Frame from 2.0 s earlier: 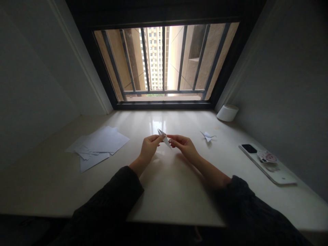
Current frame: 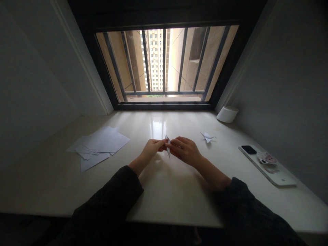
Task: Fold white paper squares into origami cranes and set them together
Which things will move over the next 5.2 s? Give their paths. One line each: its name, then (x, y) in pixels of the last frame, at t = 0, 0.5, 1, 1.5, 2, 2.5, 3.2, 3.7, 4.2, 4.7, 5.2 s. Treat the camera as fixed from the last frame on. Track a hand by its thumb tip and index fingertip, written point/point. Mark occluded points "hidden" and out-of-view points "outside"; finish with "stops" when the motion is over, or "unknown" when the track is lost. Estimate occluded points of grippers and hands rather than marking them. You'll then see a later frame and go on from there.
partly folded white paper crane: (168, 146) (169, 146) (168, 143) (170, 143) (171, 140) (171, 141) (170, 141) (169, 141) (167, 140) (168, 139) (166, 138)
left hand: (168, 139)/(168, 146) (170, 139)/(169, 148) (169, 138)/(171, 142) (169, 139)/(171, 141) (169, 139)/(171, 140) (169, 139)/(171, 141) (169, 138)/(169, 140) stops
right hand: (170, 150)/(166, 147) (171, 148)/(168, 147) (171, 147)/(167, 146) (170, 144)/(170, 143) (172, 140)/(172, 141) (172, 141)/(173, 138) (171, 141)/(170, 136) (171, 142)/(171, 146) (168, 143)/(169, 146) (168, 142)/(169, 143) (169, 147)/(166, 141)

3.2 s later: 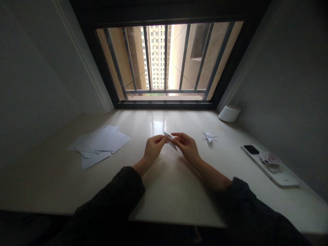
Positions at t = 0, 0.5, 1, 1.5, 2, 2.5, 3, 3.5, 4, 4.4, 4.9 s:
right hand: (172, 141)/(171, 135) (172, 141)/(172, 145) (169, 142)/(170, 145) (169, 142)/(170, 142) (170, 146)/(167, 140) (171, 146)/(168, 144) (171, 145)/(170, 146) (170, 148)/(169, 146) (170, 147)/(168, 147) (171, 143)/(169, 144) (174, 139)/(173, 138)

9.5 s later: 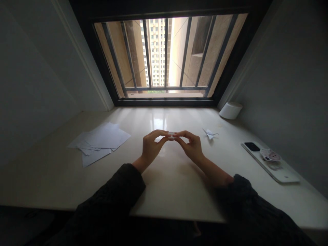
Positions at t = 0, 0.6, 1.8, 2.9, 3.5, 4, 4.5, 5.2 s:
left hand: (171, 138)/(171, 136) (170, 136)/(168, 134) (174, 143)/(174, 146) (173, 139)/(173, 139) (172, 135)/(172, 136) (173, 136)/(173, 137) stops

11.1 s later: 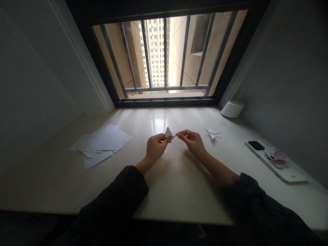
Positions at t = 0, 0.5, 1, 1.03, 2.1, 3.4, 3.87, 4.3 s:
partly folded white paper crane: (169, 133) (167, 132) (168, 133) (168, 133) (170, 134) (172, 140) (175, 135) (175, 136)
left hand: (172, 137)/(171, 141) (170, 135)/(170, 139) (171, 135)/(170, 141) (171, 135)/(170, 141) (174, 137)/(171, 142) (171, 135)/(172, 137) (167, 133)/(168, 133) (171, 136)/(171, 135)
right hand: (177, 134)/(177, 136) (178, 134)/(177, 134) (178, 135)/(177, 138) (178, 135)/(177, 138) (178, 134)/(178, 136) (171, 143)/(171, 145) (173, 139)/(174, 140) (173, 140)/(172, 139)

